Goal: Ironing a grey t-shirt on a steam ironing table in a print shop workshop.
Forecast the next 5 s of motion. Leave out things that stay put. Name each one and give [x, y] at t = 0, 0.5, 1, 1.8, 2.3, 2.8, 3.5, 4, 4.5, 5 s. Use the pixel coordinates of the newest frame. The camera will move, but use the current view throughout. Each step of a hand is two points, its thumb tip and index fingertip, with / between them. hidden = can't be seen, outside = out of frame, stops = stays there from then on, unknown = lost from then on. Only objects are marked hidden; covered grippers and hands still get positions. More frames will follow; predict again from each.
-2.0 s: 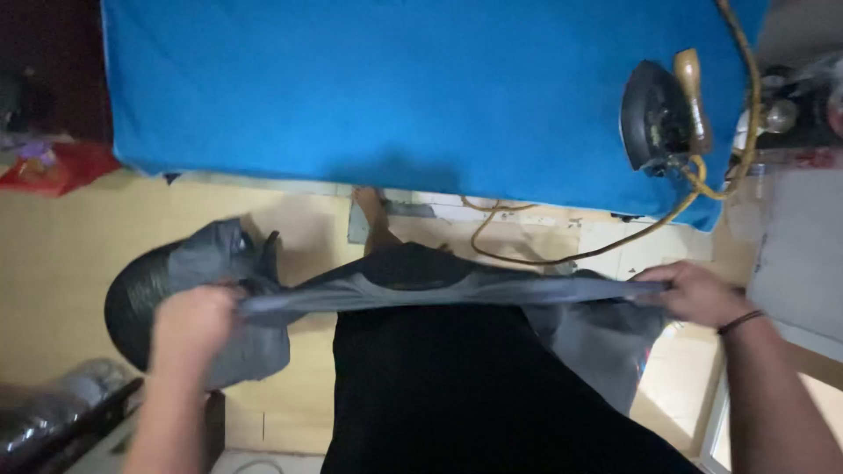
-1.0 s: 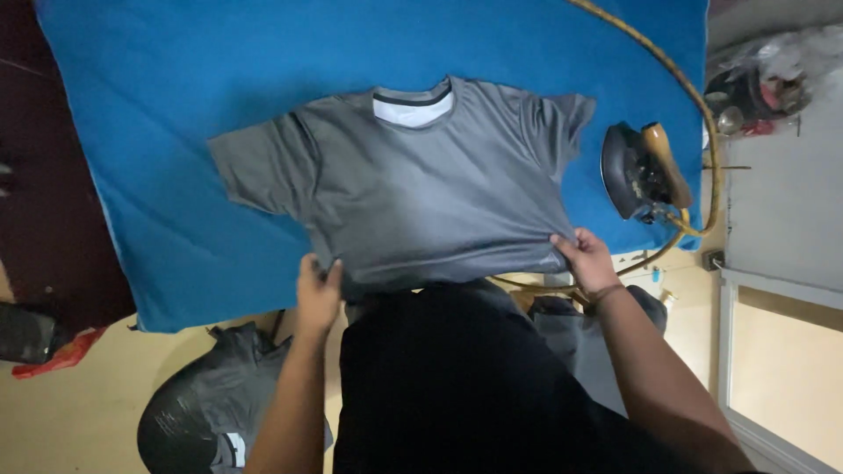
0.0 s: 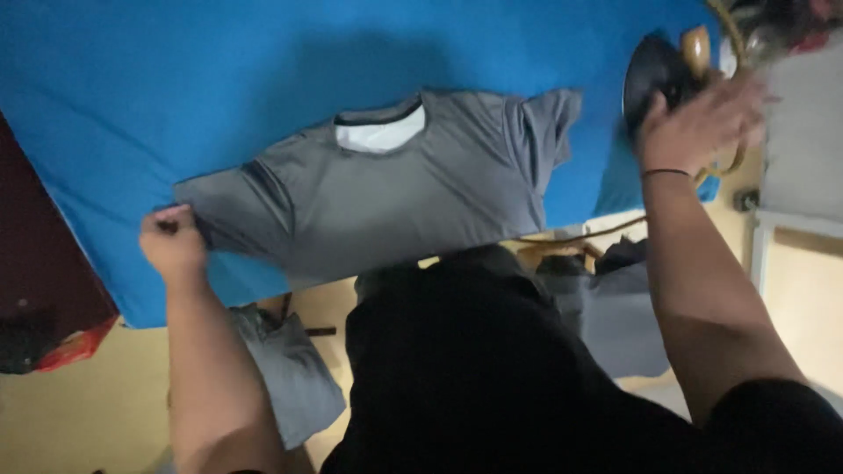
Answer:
grey t-shirt: [402, 211] [398, 209] [397, 218] [401, 238] [410, 237] [396, 234] [395, 239] [393, 235] [380, 238] [289, 241]
steam iron with wooden handle: [665, 90] [655, 107] [655, 107] [655, 107] [655, 107] [655, 107] [655, 107] [655, 107] [552, 185] [479, 168]
left hand: [190, 211]/[185, 218] [183, 249]/[198, 263] [167, 249]/[167, 236] [384, 187]/[368, 180] [413, 156]/[388, 142] [449, 155]/[441, 143] [452, 138]/[438, 135] [458, 132]/[436, 132] [455, 137]/[439, 131] [438, 132]/[428, 134]
right hand: [656, 106]/[716, 85] [606, 124]/[616, 138] [607, 142]/[608, 138] [579, 180]/[578, 183] [558, 189]/[579, 158] [543, 199]/[570, 150] [502, 192]/[547, 165] [574, 157]/[650, 132] [600, 216]/[602, 181] [508, 190]/[516, 176]

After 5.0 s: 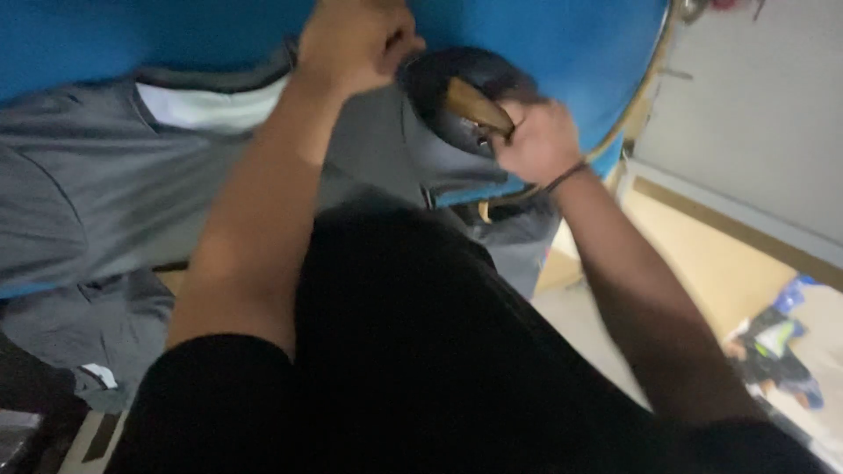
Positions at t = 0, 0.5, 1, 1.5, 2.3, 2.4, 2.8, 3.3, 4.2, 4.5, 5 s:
grey t-shirt: [224, 184] [239, 191] [230, 205] [324, 211] [330, 205] [345, 200] [339, 212] [319, 226] [325, 227] [340, 216] [341, 223]
steam iron with wooden handle: [472, 103] [522, 135] [481, 156] [440, 116] [404, 121] [426, 104] [424, 118] [377, 149] [310, 143] [314, 163] [314, 184]
left hand: [421, 55]/[408, 57] [423, 43]/[402, 39] [418, 41]/[397, 36] [392, 54]/[377, 53] [342, 78]/[347, 76] [305, 50]/[301, 46] [286, 132]/[268, 123] [273, 112]/[254, 117] [101, 248]/[58, 260] [121, 249]/[117, 259] [131, 256]/[128, 261]
right hand: [497, 139]/[508, 122] [536, 165]/[546, 155] [504, 182]/[501, 160] [450, 149]/[450, 135] [426, 160]/[426, 139] [438, 140]/[444, 113] [447, 143]/[448, 128] [420, 192]/[413, 176] [353, 161]/[354, 154] [357, 178]/[358, 170] [374, 192]/[371, 184]

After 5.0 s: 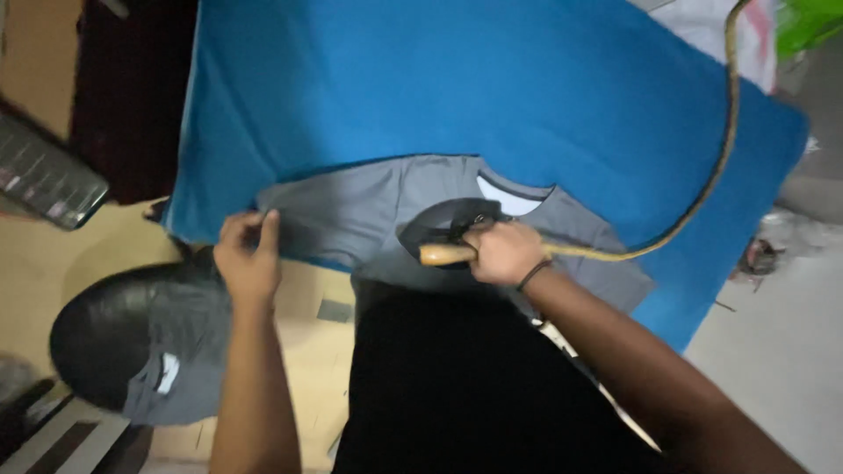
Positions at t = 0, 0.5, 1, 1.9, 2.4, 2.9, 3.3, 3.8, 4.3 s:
grey t-shirt: [428, 270] [440, 264] [435, 270] [438, 257] [463, 242] [484, 286] stops
steam iron with wooden handle: [452, 234] [439, 207] [424, 194] [355, 187] [381, 221] [432, 245] [458, 254] [470, 287] [552, 268]
left hand: [268, 224]/[261, 226] [266, 232]/[250, 205] [290, 239]/[257, 208] [312, 255]/[263, 233] [311, 253]/[264, 223] [370, 248]/[348, 214] [375, 269]/[350, 225] [359, 266]/[331, 226] [356, 257]/[329, 219]
right hand: [472, 258]/[470, 251] [457, 228]/[456, 223] [435, 211]/[435, 206] [359, 204]/[357, 198] [382, 239]/[379, 232] [451, 262]/[446, 255] [503, 271]/[498, 266] [522, 318]/[520, 303] [606, 281]/[614, 280]

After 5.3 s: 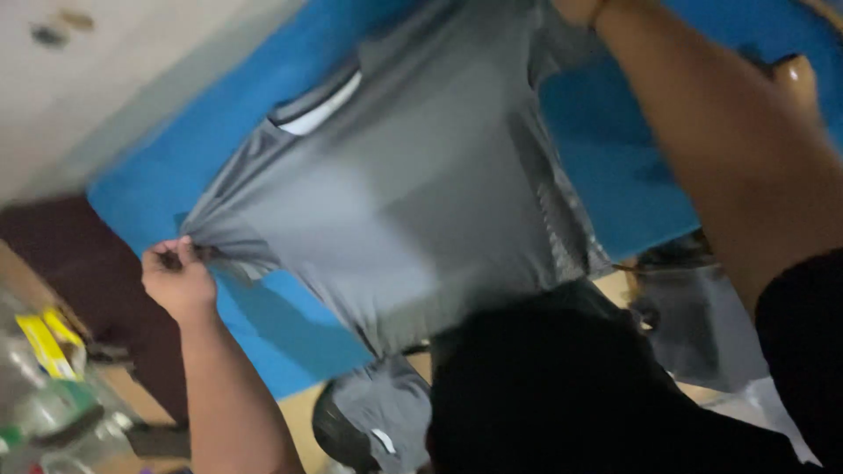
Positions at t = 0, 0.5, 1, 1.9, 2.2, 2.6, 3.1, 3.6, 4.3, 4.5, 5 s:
grey t-shirt: [415, 198] [427, 180] [438, 173] [590, 96] [677, 100] [516, 136] [516, 136] [516, 136] [516, 136] [516, 136] [445, 187]
steam iron with wooden handle: [790, 99] [790, 99] [790, 99] [790, 99] [790, 99] [790, 99] [745, 109] [624, 26] outside outside [671, 157]
left hand: [183, 238]/[178, 245] [236, 234]/[283, 258] [249, 243]/[266, 256] [380, 306]/[365, 285] [374, 311]/[364, 275] [403, 334]/[388, 291] [657, 297]/[681, 238] [694, 311]/[725, 246] [707, 316]/[748, 259] [697, 342]/[754, 276] [354, 301]/[341, 303]

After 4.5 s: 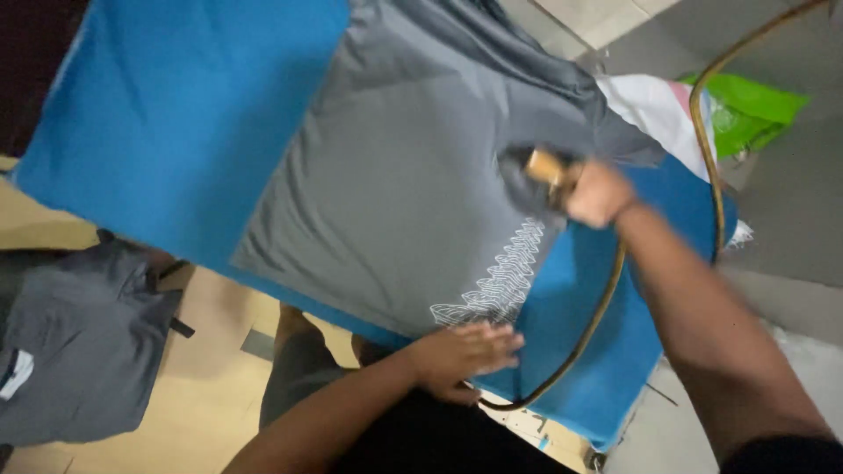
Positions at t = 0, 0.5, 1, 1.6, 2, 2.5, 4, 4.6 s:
grey t-shirt: [421, 165] [392, 187] [360, 148] [296, 134] [311, 148] [321, 169] [431, 172] [523, 203]
steam iron with wooden handle: [547, 182] [504, 306] [359, 254] [422, 29] [436, 3] [406, 279] [533, 102] [504, 321]
left hand: [467, 402]/[513, 367] [238, 259]/[226, 255] [246, 272]/[236, 278] [264, 282]/[256, 289] [271, 275]/[262, 278] [254, 275]/[251, 274] [249, 260]/[238, 263] [300, 288]/[289, 292]
right hand: [561, 196]/[561, 190] [497, 327]/[500, 321] [340, 278]/[343, 273] [379, 38]/[400, 29] [390, 0]/outside [374, 307]/[384, 299] [537, 104]/[548, 99] [540, 374]/[535, 353]

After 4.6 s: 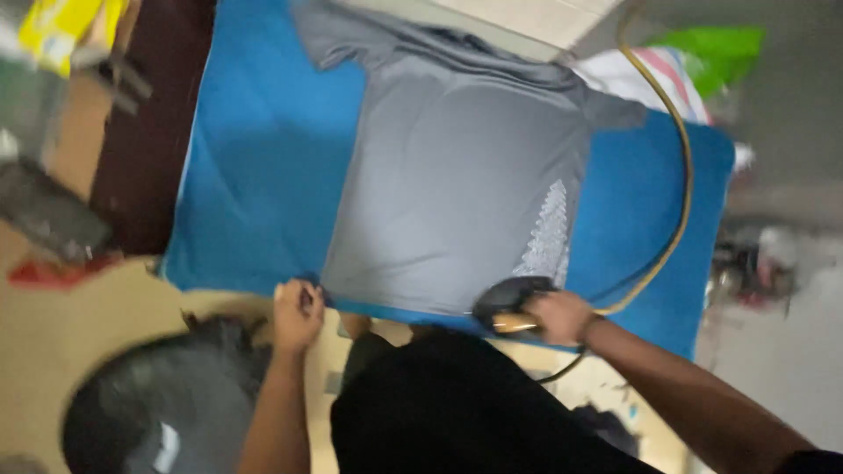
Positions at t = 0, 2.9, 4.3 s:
grey t-shirt: [461, 178] [672, 146] [500, 243]
steam iron with wooden handle: [518, 309] hidden [661, 287]
left hand: [318, 290]/[310, 294] [253, 333]/[281, 272] [384, 283]/[371, 269]
right hand: [535, 333]/[529, 317] outside [602, 323]/[605, 322]

